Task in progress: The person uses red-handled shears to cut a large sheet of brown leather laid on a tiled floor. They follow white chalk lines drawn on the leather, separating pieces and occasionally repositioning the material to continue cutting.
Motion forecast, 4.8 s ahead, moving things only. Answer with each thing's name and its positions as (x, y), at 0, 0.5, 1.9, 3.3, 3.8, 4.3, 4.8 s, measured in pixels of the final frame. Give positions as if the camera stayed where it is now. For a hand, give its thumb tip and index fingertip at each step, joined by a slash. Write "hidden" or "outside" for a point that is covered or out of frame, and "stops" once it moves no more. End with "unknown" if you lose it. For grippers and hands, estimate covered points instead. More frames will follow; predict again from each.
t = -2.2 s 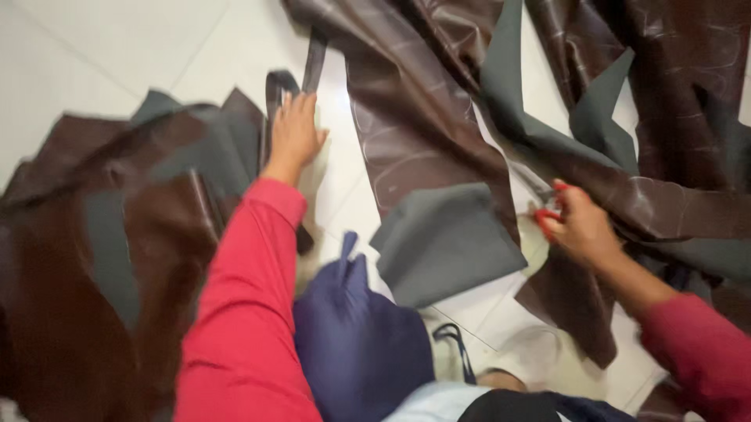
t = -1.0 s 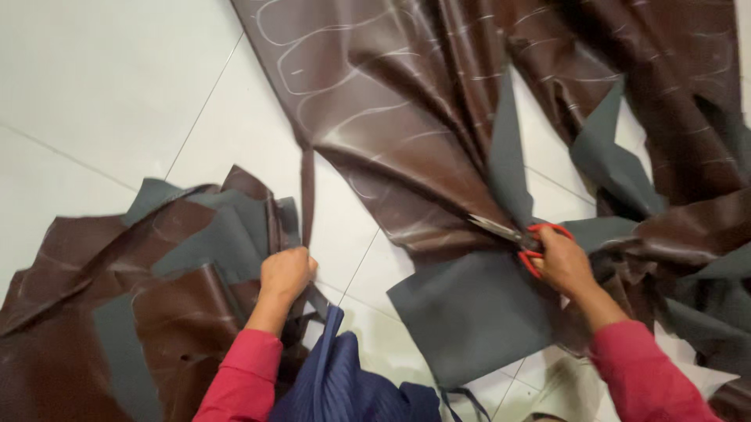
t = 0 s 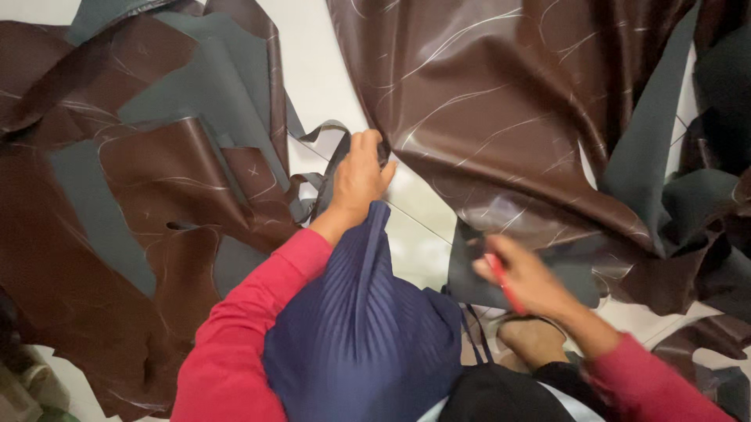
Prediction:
red-handled shears: (490, 260) (421, 225) (408, 193) (391, 149) (383, 131) (374, 95) (370, 85)
large chalk-marked brown leather sheet: (516, 105) (500, 121) (502, 120) (491, 105) (484, 90) (487, 65) (482, 58)
long narrow brown leather strip: (346, 147) (339, 155) (359, 144) (362, 140) (356, 133) (347, 123) (346, 120)
left hand: (396, 161)/(380, 138) (389, 136)/(390, 139) (383, 168)/(371, 137) (366, 182)/(359, 151) (362, 184)/(356, 153) (349, 186)/(341, 154) (346, 188)/(338, 159)
right hand: (479, 266)/(484, 251) (420, 231)/(409, 238) (401, 198)/(410, 222) (383, 154)/(385, 183) (376, 134)/(378, 168) (367, 97)/(373, 138) (366, 89)/(364, 124)

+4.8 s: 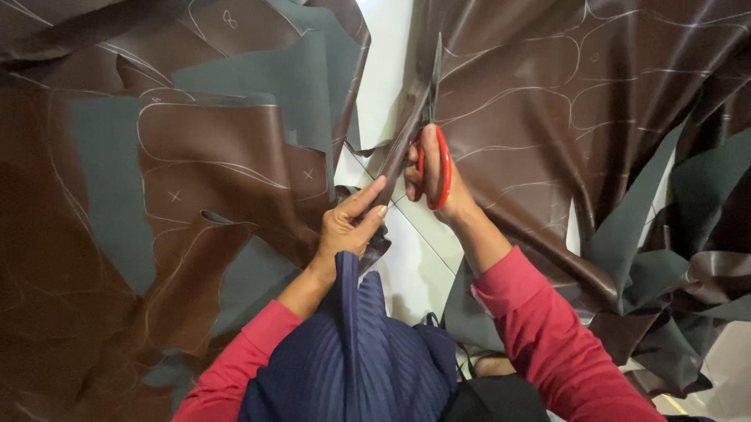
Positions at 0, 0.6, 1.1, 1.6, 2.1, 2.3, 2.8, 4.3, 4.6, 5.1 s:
red-handled shears: (434, 122) (432, 120) (434, 87) (434, 55) (434, 24) (433, 20) (444, 7) outside outside outside
large chalk-marked brown leather sheet: (552, 129) (556, 125) (562, 109) (568, 99) (578, 78) (582, 74) (582, 74) (588, 51) (595, 46) (600, 39)
long narrow brown leather strip: (399, 147) (390, 142) (388, 126) (381, 117) (378, 105) (379, 99) (386, 105) (391, 97) (397, 93) (400, 86)
left hand: (383, 211)/(381, 181) (378, 211)/(375, 181) (373, 213)/(371, 182) (366, 216)/(364, 185) (366, 216)/(364, 187) (368, 218)/(367, 186) (369, 225)/(370, 195) (373, 239)/(374, 213) (374, 243)/(377, 217) (373, 247)/(379, 221)
right hand: (433, 125)/(414, 154) (426, 122)/(418, 161) (427, 89)/(418, 130) (425, 52)/(416, 97) (426, 21)/(417, 74) (427, 18)/(416, 75) (436, 4)/(424, 59) outside outside outside

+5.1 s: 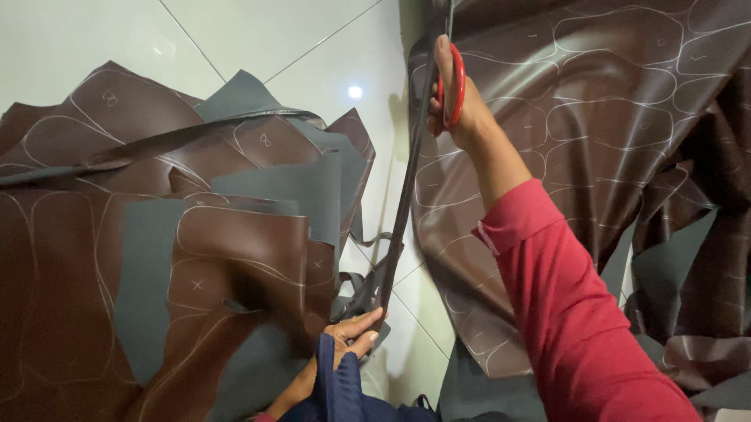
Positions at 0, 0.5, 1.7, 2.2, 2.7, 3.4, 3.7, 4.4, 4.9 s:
red-handled shears: (451, 47) (438, 245) (586, 335) (613, 346) (535, 391) (671, 351) (713, 408) (551, 232) (469, 417)
large chalk-marked brown leather sheet: (563, 164) (549, 191) (497, 217) (476, 217) (468, 219) (475, 219) (476, 228) (457, 236) (468, 230)
long narrow brown leather strip: (406, 199) (412, 182) (554, 192) stops
left hand: (374, 336)/(380, 309) (345, 249)/(348, 228) (459, 366)/(502, 366) (397, 377)/(406, 358) (377, 387)/(361, 372) (460, 208)/(451, 153) (444, 209)/(437, 155) (469, 168)/(457, 125) (413, 421)/(447, 395)
right hand: (441, 22)/(431, 82) (420, 240)/(429, 246) (571, 320)/(595, 337) (583, 336)/(597, 350) (517, 388)/(529, 400) (663, 351)/(687, 351) (689, 388)/(704, 401) (534, 223)/(564, 223) outside/(483, 408)

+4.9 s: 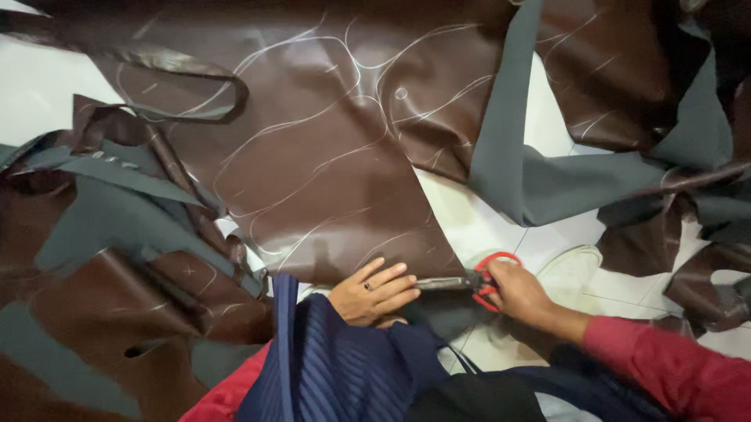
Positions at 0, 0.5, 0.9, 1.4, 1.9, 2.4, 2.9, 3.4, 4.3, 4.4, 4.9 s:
red-handled shears: (472, 281) (345, 240) (579, 168) (688, 208) (699, 259) (634, 247) (556, 232) (446, 126) (465, 137) (473, 135) (505, 175)
large chalk-marked brown leather sheet: (340, 111) (361, 117) (344, 105) (372, 108) (396, 136) (384, 139) (388, 136) (405, 143) (403, 86) (404, 71) (413, 71)
left hand: (400, 320)/(416, 286) (342, 251)/(291, 234) (253, 316)/(207, 288) (287, 340)/(294, 295) (410, 265)/(403, 229) (391, 249)/(391, 214) (434, 260)/(440, 243) (444, 298)/(442, 280) outside (210, 351)/(187, 368) (272, 155)/(202, 118)
right hand: (482, 292)/(483, 267) (338, 278)/(341, 254) (578, 206)/(595, 158) (652, 237)/(664, 210) (670, 290)/(688, 272) (680, 313)/(700, 299) (549, 262)/(547, 240) (448, 143)/(458, 86) (472, 149)/(475, 92) (480, 149)/(482, 90) (507, 192)/(509, 147)

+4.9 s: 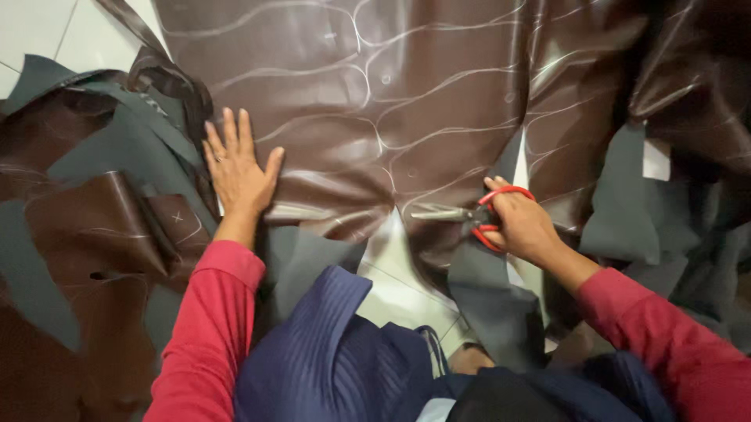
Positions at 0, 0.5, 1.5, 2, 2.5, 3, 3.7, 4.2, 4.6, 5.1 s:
red-handled shears: (479, 216) (477, 228) (403, 244) (403, 242) (403, 240) (404, 234) (403, 210) (402, 188) (401, 190) (396, 164)
large chalk-marked brown leather sheet: (417, 105) (394, 133) (385, 159) (384, 160) (384, 159) (382, 159) (377, 151) (372, 148) (372, 147) (368, 142)
left hand: (286, 143)/(240, 97) (338, 198)/(320, 161) (371, 247)/(379, 214) (372, 249)/(376, 214) (370, 248)/(375, 213) (371, 249)/(376, 216) (371, 249)/(375, 218) (373, 250)/(376, 220) (369, 250)/(374, 220) (366, 250)/(371, 224)
right hand: (478, 231)/(487, 193) (481, 247)/(490, 207) (403, 248)/(392, 269) (401, 246)/(398, 268) (399, 245)/(401, 268) (400, 237)/(402, 262) (403, 214)/(405, 238) (402, 192)/(405, 221) (397, 194)/(402, 221) (392, 167)/(395, 198)

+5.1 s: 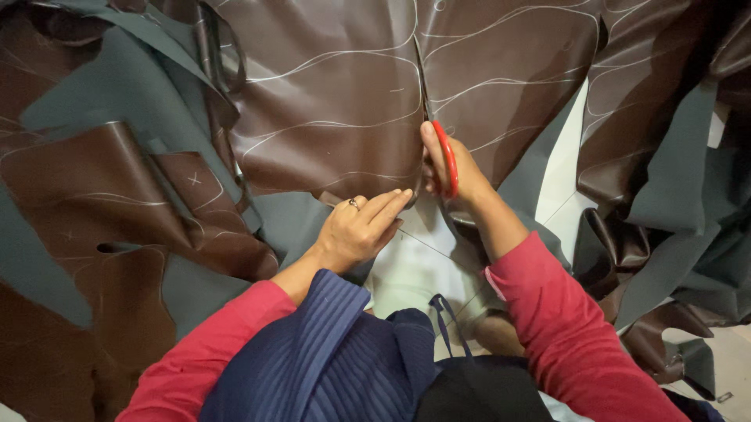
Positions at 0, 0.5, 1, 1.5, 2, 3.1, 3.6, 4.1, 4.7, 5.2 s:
red-handled shears: (431, 120) (425, 92) (425, 93) (425, 57) (431, 32) outside outside outside outside outside
large chalk-marked brown leather sheet: (405, 91) (401, 82) (400, 80) (397, 70) (396, 50) (380, 39) (371, 28) (363, 23) (360, 14) (363, 12)
left hand: (396, 220)/(407, 192) (382, 219)/(399, 196) (381, 222)/(397, 196) (376, 222)/(393, 197) (376, 223)/(391, 200) (363, 225)/(380, 202) (358, 226)/(372, 203) (352, 225)/(365, 203) (344, 223)/(359, 200) (345, 220)/(361, 200)
right hand: (427, 124)/(426, 159) (422, 95)/(412, 139) (421, 98)/(413, 138) (423, 61)/(406, 97) (426, 36)/(420, 84) outside/(409, 33) outside/(408, 21) outside outside outside

